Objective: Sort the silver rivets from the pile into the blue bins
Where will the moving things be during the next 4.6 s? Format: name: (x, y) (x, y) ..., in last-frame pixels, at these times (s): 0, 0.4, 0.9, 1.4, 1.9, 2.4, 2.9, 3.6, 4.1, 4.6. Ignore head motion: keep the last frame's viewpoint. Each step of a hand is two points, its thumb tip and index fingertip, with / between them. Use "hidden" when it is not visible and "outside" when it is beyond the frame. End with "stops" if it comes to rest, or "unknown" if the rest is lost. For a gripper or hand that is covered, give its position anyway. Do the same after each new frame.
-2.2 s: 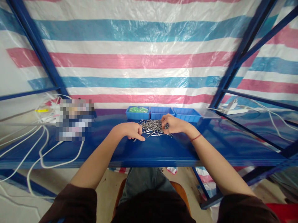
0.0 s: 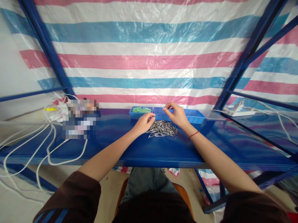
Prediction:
silver rivet: hidden hidden hidden (163, 120) (160, 118) (162, 113) hidden hidden hidden hidden
left hand: (154, 118)/(156, 116) (164, 132)/(164, 132) (163, 132)/(163, 134) (161, 122)/(161, 124) (162, 120)/(161, 120) (160, 117)/(159, 113) (164, 132)/(164, 132) (166, 133)/(165, 133) (164, 123)/(164, 124) (163, 119)/(161, 114)
right hand: (164, 109)/(165, 110) (170, 110)/(169, 107) (164, 116)/(163, 115) (168, 116)/(165, 116) (161, 117)/(160, 117) (164, 113)/(163, 116) (170, 112)/(169, 112) (167, 115)/(164, 115) (165, 117)/(164, 122) (162, 118)/(161, 118)

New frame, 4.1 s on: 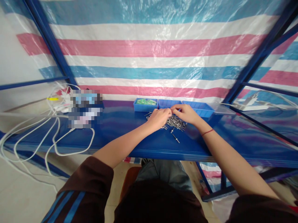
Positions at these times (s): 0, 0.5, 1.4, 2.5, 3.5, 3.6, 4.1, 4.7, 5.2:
silver rivet: hidden hidden hidden hidden hidden hidden (168, 108) (167, 106) (176, 98)
left hand: (171, 115)/(170, 116) (169, 111)/(168, 106) (165, 106)/(166, 106) (169, 120)/(169, 121) (168, 118)/(167, 120) (167, 114)/(166, 115) (167, 109)/(167, 109) (165, 108)/(166, 108) (167, 113)/(169, 114)
right hand: (172, 109)/(170, 114) (169, 110)/(168, 110) (167, 107)/(169, 105) (174, 106)/(173, 100) (171, 109)/(169, 107) (172, 109)/(169, 111) (167, 110)/(165, 112) (168, 109)/(167, 107) (175, 98)/(175, 98)

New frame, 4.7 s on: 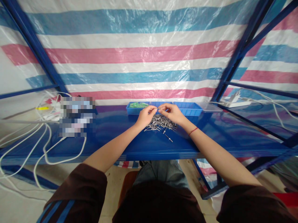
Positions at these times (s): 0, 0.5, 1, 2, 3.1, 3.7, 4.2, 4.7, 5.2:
silver rivet: (158, 108) (166, 100) hidden hidden hidden hidden hidden hidden hidden
left hand: (156, 110)/(157, 110) (158, 115)/(161, 115) (162, 123)/(163, 124) (157, 112)/(157, 112) (156, 110)/(155, 103) (165, 126)/(165, 127) (164, 126)/(164, 127) (163, 127)/(162, 127) (162, 119)/(160, 121)
right hand: (159, 111)/(158, 110) (165, 101)/(166, 100) (164, 106)/(162, 103) (158, 111)/(157, 112) (160, 106)/(158, 108) (165, 106)/(163, 105) (163, 109)/(160, 107) (162, 111)/(160, 109) (161, 108)/(160, 109)

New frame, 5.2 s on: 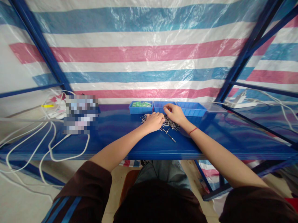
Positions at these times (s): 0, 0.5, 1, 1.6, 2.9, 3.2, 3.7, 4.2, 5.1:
silver rivet: hidden (160, 109) (161, 108) (162, 99) hidden hidden hidden hidden hidden
left hand: (164, 119)/(163, 120) (159, 110)/(159, 108) (159, 108)/(159, 108) (158, 106)/(158, 103) (166, 124)/(164, 125) (161, 114)/(160, 116) (158, 108)/(159, 108) (157, 105)/(158, 106) (164, 123)/(165, 124)
right hand: (164, 108)/(163, 109) (161, 109)/(160, 113) (160, 108)/(160, 113) (162, 101)/(163, 103) (164, 103)/(164, 107) (161, 110)/(160, 113) (161, 111)/(160, 114) (160, 105)/(160, 106) (167, 104)/(165, 102)

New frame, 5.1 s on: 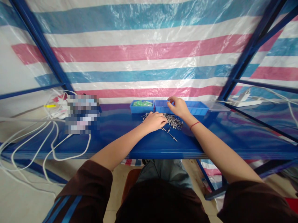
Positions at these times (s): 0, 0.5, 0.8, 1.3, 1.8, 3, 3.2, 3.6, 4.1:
left hand: (166, 122)/(166, 123) (167, 123)/(165, 124) (166, 113)/(167, 115) (163, 108)/(162, 107) (161, 108)/(161, 108) (168, 124)/(167, 124) (168, 120)/(166, 121) (160, 108)/(162, 108) (160, 106)/(161, 106)
right hand: (168, 102)/(167, 101) (164, 106)/(162, 104) (165, 105)/(164, 108) (162, 105)/(162, 105) (159, 105)/(160, 106) (165, 106)/(163, 106) (164, 106)/(162, 107) (162, 109)/(162, 112) (161, 107)/(161, 109)

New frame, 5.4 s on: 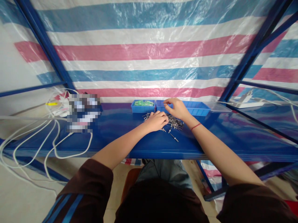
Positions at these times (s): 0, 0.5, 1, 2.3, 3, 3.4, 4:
left hand: (168, 122)/(167, 123) (160, 106)/(160, 103) (160, 105)/(160, 104) (173, 127)/(173, 128) (160, 107)/(160, 106) (162, 108)/(162, 107) (161, 104)/(160, 102)
right hand: (166, 105)/(163, 104) (162, 106)/(163, 112) (162, 104)/(164, 105) (167, 105)/(165, 102) (163, 106)/(163, 108) (163, 106)/(164, 107) (165, 103)/(165, 106)

